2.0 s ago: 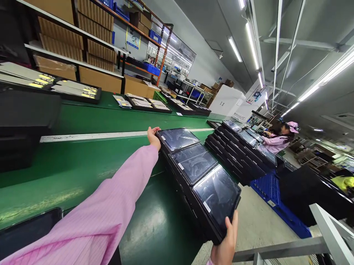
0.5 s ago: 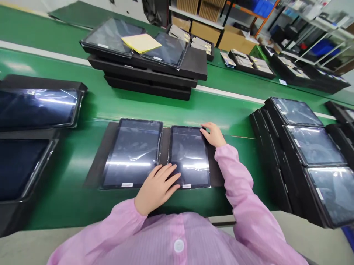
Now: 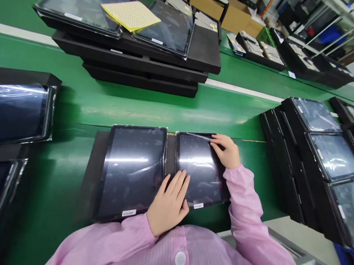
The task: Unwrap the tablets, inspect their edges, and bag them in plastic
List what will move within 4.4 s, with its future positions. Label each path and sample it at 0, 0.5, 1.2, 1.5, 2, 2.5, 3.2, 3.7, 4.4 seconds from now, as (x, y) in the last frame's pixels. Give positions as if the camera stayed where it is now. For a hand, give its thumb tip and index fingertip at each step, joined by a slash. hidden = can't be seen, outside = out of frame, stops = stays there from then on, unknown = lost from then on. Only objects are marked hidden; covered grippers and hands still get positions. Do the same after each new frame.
black tablet: (199, 169) (198, 168) (196, 169) (195, 169) (193, 170) (195, 170) (192, 170) (190, 170) (198, 167)
clear plastic film with white label: (199, 169) (210, 176) (209, 183) (205, 180) (196, 169) (180, 168) (162, 172) (156, 170) (172, 169)
left hand: (184, 196)/(190, 176) (184, 190)/(185, 191) (183, 191)/(184, 199) (182, 189)/(183, 193) (176, 179)/(177, 164) (178, 170)/(174, 160) (178, 168)/(173, 158) (180, 169)/(174, 156) (180, 172)/(180, 156)
right hand: (209, 143)/(207, 143) (237, 157)/(238, 162) (243, 166)/(245, 170) (238, 165)/(232, 162) (206, 141)/(199, 138) (202, 126)/(202, 138) (198, 128)/(190, 124) (199, 127)/(191, 125) (203, 128)/(196, 126)

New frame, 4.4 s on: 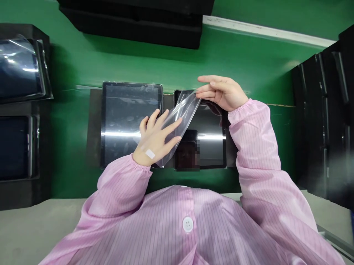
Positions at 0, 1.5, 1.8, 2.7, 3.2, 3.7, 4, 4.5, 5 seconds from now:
black tablet: (131, 124) (131, 124) (131, 124) (131, 124) (132, 130) (130, 133) (123, 132) (126, 129) (119, 126)
clear plastic film with white label: (170, 131) (192, 129) (192, 131) (202, 132) (195, 136) stops
clear plastic film with white label: (131, 124) (131, 124) (131, 124) (131, 124) (132, 130) (126, 134) (130, 139) stops
left hand: (180, 135)/(180, 120) (194, 155)/(186, 127) (192, 158)/(186, 129) (144, 147)/(136, 121) (112, 147)/(110, 129) (117, 166)/(114, 132) (117, 170)/(117, 135) (120, 171)/(111, 137) (112, 166)/(101, 135)
right hand: (206, 83)/(197, 80) (229, 167)/(234, 149) (225, 177)/(232, 150) (228, 147)/(234, 134) (162, 98)/(162, 89) (150, 106)/(152, 112) (164, 106)/(181, 111) (168, 107)/(183, 108) (170, 114)/(185, 117)

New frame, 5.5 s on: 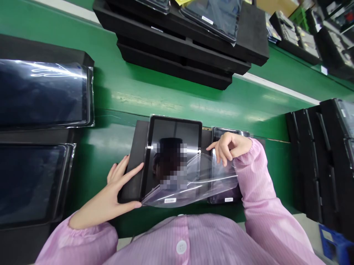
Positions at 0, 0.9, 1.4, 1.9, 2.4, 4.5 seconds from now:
black tablet: (228, 167) (228, 167) (228, 167) (228, 167) (228, 164) (348, 212)
black tablet: (173, 160) (176, 162) (175, 161) (173, 158) (178, 159) (329, 209)
clear plastic film with white label: (192, 180) (185, 178) (177, 164) (173, 158) (178, 159) hidden
left hand: (141, 195)/(140, 163) (143, 184)/(140, 162) (148, 178)/(142, 164) (150, 176)/(143, 155) (173, 155)/(152, 149) (342, 77)/(267, 111)
right hand: (226, 161)/(233, 161) (199, 146)/(195, 144) unknown

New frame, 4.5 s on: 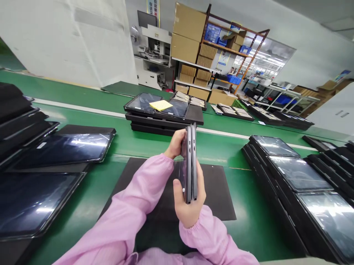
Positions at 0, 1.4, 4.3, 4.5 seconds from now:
black tablet: (194, 163) (190, 149) (185, 152) (182, 153)
black tablet: (188, 163) (187, 154) (181, 156) (179, 160)
right hand: (174, 183)/(192, 160) (199, 168)/(193, 147) (175, 188)/(192, 164) (174, 194)/(187, 157)

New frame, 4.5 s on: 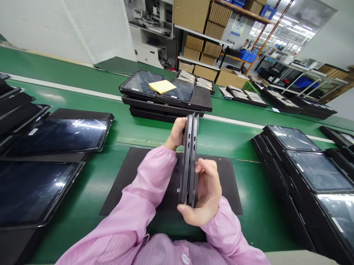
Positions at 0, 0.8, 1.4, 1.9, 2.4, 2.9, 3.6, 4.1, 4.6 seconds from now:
black tablet: (194, 158) (204, 161) (206, 162) (207, 181) (206, 184) (204, 184) (216, 164) (225, 153) (228, 151)
black tablet: (186, 158) (196, 161) (197, 162) (196, 179) (196, 182) (195, 182) (205, 163) (209, 152) (210, 148)
left hand: (182, 116)/(185, 131) (193, 120)/(192, 135) (195, 120)/(194, 136) (205, 136)/(200, 146) (204, 137)/(200, 147) (200, 139)/(198, 148) (205, 124)/(200, 137) (213, 124)/(207, 132) (213, 123)/(207, 131)
right hand: (181, 205)/(199, 160) (194, 196)/(209, 148) (200, 193)/(210, 147) (197, 197)/(218, 149) (193, 201)/(216, 152) (191, 202)/(212, 155) (220, 166)/(217, 144) (230, 152)/(224, 141) (231, 151)/(225, 140)

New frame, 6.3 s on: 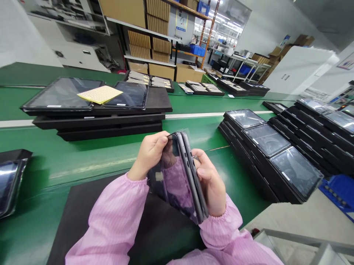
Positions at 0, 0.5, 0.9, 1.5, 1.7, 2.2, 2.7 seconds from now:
black tablet: (194, 175) (192, 184) (189, 179) (194, 163) (196, 161) (198, 158) (198, 159)
black tablet: (175, 177) (174, 185) (172, 180) (175, 167) (176, 164) stops
left hand: (169, 136)/(165, 149) (167, 144)/(170, 151) (166, 136)/(167, 148) (170, 130)/(164, 144) stops
right hand: (195, 170)/(189, 156) (191, 180)/(187, 161) (190, 178)/(184, 153) (196, 160)/(188, 143) (198, 157)/(189, 142) stops

